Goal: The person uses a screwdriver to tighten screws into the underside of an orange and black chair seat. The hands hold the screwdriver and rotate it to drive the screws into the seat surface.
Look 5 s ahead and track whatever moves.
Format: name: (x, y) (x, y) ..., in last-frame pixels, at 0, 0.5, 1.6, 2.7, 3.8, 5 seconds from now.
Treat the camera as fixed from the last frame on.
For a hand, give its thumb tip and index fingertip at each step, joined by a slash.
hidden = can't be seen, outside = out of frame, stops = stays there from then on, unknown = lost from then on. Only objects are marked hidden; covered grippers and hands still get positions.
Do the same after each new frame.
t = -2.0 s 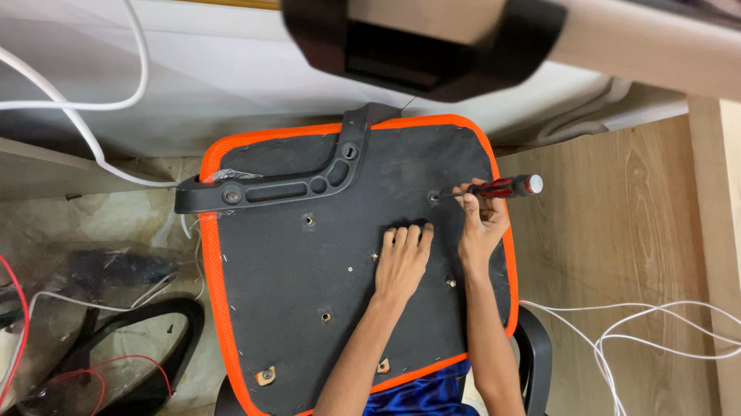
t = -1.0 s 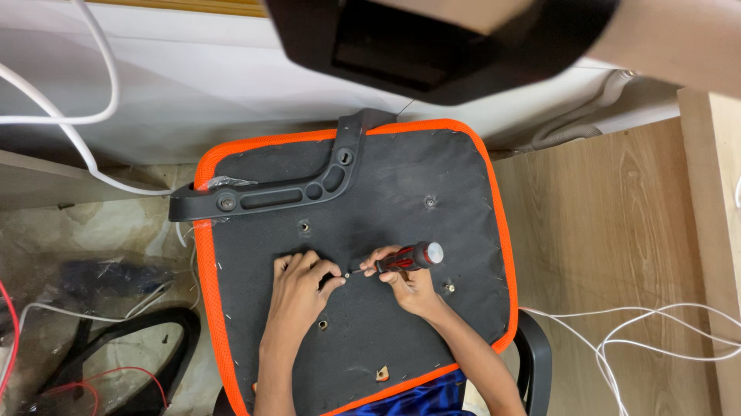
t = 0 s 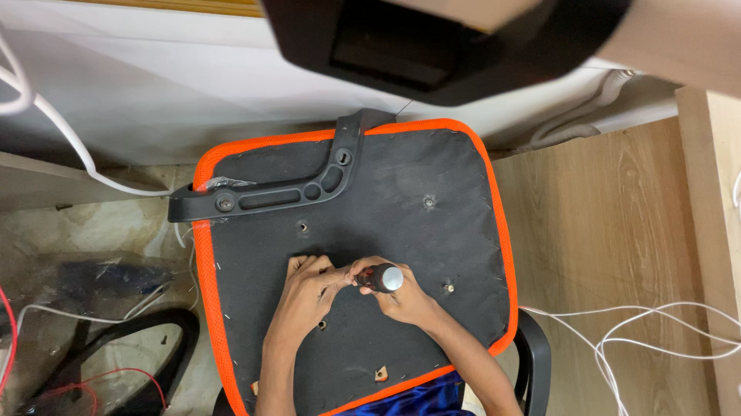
red and black screwdriver: (377, 277) (376, 288) (362, 296) (362, 275) (367, 281) (357, 279)
left hand: (346, 283)/(353, 275) (338, 280)/(345, 279) (328, 284)/(340, 283) (334, 282)/(332, 288) (335, 282)/(334, 286) (331, 281)/(330, 291)
right hand: (360, 282)/(352, 274) (357, 306)/(353, 286) (337, 299)/(348, 286) (338, 278)/(347, 266) (343, 286)/(347, 277) (335, 299)/(337, 283)

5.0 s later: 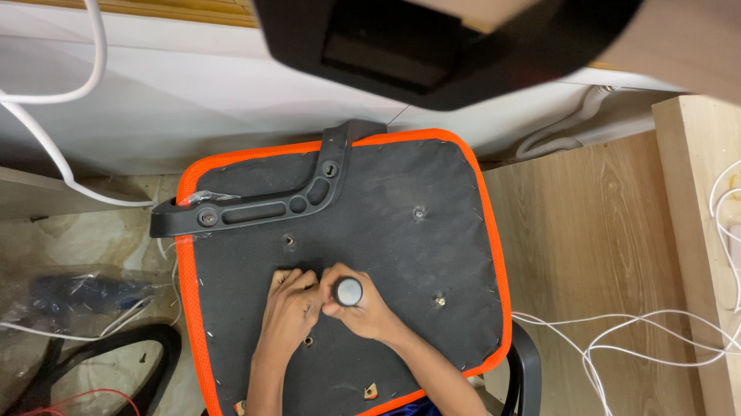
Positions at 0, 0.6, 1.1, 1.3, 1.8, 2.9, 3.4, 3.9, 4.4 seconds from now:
red and black screwdriver: (345, 291) (336, 332) (360, 299) (374, 282) (340, 320) (355, 314) (350, 316) (353, 321) (362, 312)
left hand: (320, 293)/(319, 303) (323, 303)/(323, 305) (325, 295)/(330, 293) (324, 293)/(335, 292) (321, 305)/(320, 304) (330, 303)/(330, 304) (332, 302)/(332, 303) (342, 305)/(335, 314) (336, 297)/(346, 296)
right hand: (322, 312)/(325, 296) (312, 362)/(325, 336) (325, 292)/(337, 297) (333, 278)/(351, 294) (305, 314)/(322, 305) (322, 321)/(341, 321) (317, 297)/(328, 308) (318, 334)/(343, 329) (333, 310)/(345, 302)

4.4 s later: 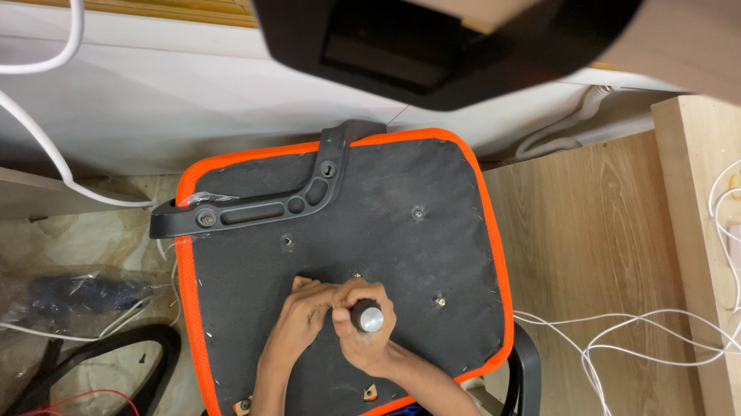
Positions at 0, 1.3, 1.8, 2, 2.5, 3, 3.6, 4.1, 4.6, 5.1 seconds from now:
red and black screwdriver: (365, 314) (356, 306) (358, 307) (355, 305) (358, 303) (348, 312) (373, 300) (369, 301) (383, 296) (356, 291)
left hand: (337, 297)/(347, 296) (330, 297)/(336, 299) (328, 297)/(339, 302) (327, 296)/(328, 307) (329, 297)/(329, 307) (330, 297)/(330, 304) (334, 295)/(331, 308) (329, 298)/(337, 296) (333, 290)/(338, 293) (324, 293)/(334, 289)
right hand: (336, 312)/(347, 304) (326, 309)/(345, 285) (327, 299)/(336, 300) (324, 311)/(335, 293) (324, 295)/(335, 307) (318, 312)/(332, 294) (336, 304)/(344, 303) (338, 299)/(345, 286) (352, 287)/(364, 287) (327, 294)/(337, 281)

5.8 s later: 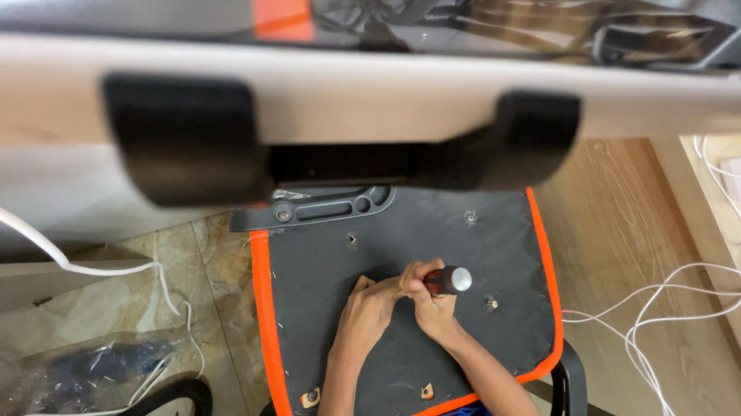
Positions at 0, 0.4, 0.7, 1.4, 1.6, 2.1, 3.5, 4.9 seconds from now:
red and black screwdriver: (441, 281) (440, 281) (437, 280) (442, 272) (434, 267) (455, 289) (443, 252) (462, 273)
orange and black chair seat: (404, 283) (404, 282) (405, 284) (408, 285) (411, 286) (406, 286) (412, 288) (425, 291)
right hand: (413, 284)/(417, 283) (410, 281)/(417, 275) (412, 284)/(416, 281) (422, 288)/(412, 277) (418, 287)/(411, 278) (428, 291)/(425, 282) (420, 265)/(419, 268) (442, 290)/(433, 283)

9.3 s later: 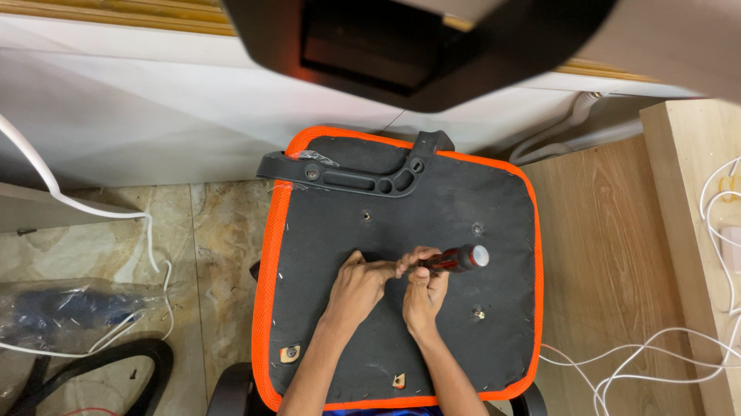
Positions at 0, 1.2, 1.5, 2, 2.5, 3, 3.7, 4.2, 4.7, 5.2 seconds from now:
red and black screwdriver: (449, 261) (431, 276) (447, 262) (434, 279) (448, 265) (450, 262) (450, 260) (453, 248) (454, 255) (442, 265)
left hand: (383, 272)/(393, 271) (384, 273)/(395, 274) (384, 272)/(396, 269) (386, 273)/(391, 276) (388, 271)/(398, 270) (390, 271)/(400, 268) stops
right hand: (424, 271)/(420, 260) (430, 298)/(410, 282) (429, 278)/(416, 263) (439, 300)/(412, 283) (430, 278)/(416, 263) (426, 273)/(418, 260) (428, 272)/(421, 258) (435, 265)/(432, 249) (437, 273)/(422, 261) (427, 280)/(412, 267)

